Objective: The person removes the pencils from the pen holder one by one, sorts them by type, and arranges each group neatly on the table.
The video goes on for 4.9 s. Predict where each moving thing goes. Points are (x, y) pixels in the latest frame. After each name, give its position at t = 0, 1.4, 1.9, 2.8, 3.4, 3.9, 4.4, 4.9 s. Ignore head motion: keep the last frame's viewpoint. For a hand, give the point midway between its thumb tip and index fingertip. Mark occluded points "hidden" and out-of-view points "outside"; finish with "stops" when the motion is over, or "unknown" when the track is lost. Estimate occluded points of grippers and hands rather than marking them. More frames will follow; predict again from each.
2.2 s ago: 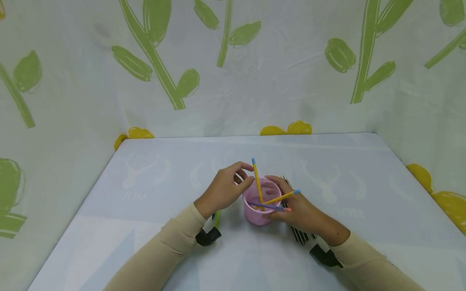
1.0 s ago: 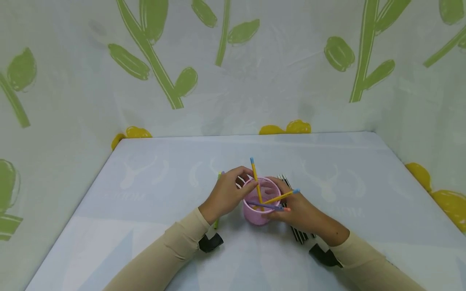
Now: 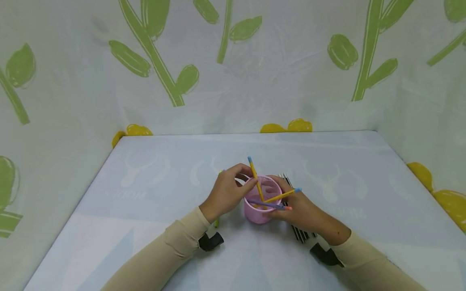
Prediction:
yellow pencil with blue cap: (257, 181) (228, 155) (223, 163) (216, 185) (211, 196) (212, 198) stops
left hand: (255, 179) (224, 145) (222, 148) (218, 172) (215, 182) (216, 184) (217, 185) (223, 175)

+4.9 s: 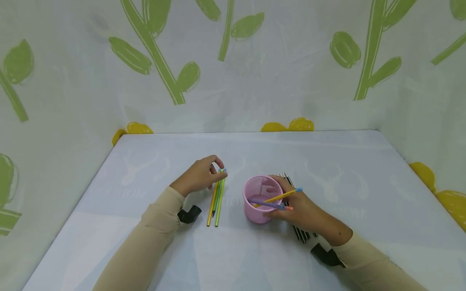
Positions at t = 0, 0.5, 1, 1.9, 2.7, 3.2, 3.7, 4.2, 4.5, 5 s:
left hand: (223, 173) (234, 171) (246, 179) (262, 199) (270, 210) (270, 211) (269, 211) (269, 213) (269, 213) (266, 203)

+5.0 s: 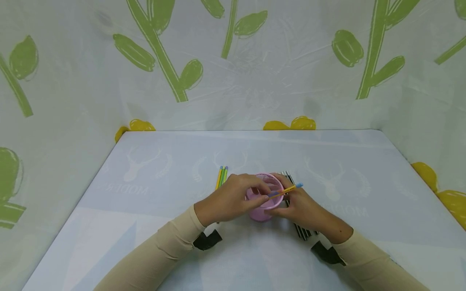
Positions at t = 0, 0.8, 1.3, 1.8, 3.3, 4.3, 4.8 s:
purple pencil with orange cap: (266, 196) (252, 172) (232, 155) (229, 157) (218, 176) (214, 189) (212, 193)
left hand: (267, 199) (253, 170) (233, 149) (229, 147) (219, 158) (215, 169) (217, 174)

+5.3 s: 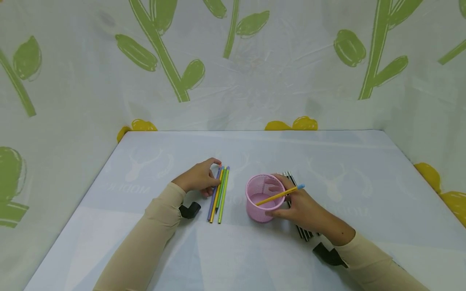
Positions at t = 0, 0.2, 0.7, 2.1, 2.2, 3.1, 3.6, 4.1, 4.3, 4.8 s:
left hand: (220, 174) (220, 175) (220, 175) (228, 161) (232, 162) (267, 187) (275, 197) stops

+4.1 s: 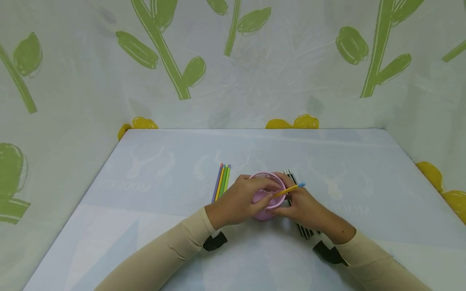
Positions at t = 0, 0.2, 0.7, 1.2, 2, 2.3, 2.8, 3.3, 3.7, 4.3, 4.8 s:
yellow pencil with blue cap: (280, 193) (280, 193) (280, 196) (277, 203) (270, 189) (261, 177) (239, 158) (214, 157) (212, 164) (209, 170) (211, 179)
left hand: (276, 195) (276, 195) (276, 198) (278, 204) (273, 191) (263, 177) (239, 155) (214, 148) (214, 152) (211, 159) (213, 171)

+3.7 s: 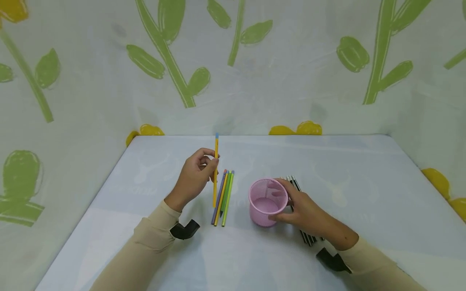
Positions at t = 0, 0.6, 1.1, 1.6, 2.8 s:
yellow pencil with blue cap: (216, 170) (212, 176) (215, 185) (216, 193) (216, 197)
left hand: (217, 158) (214, 165) (217, 177) (218, 184) (220, 185)

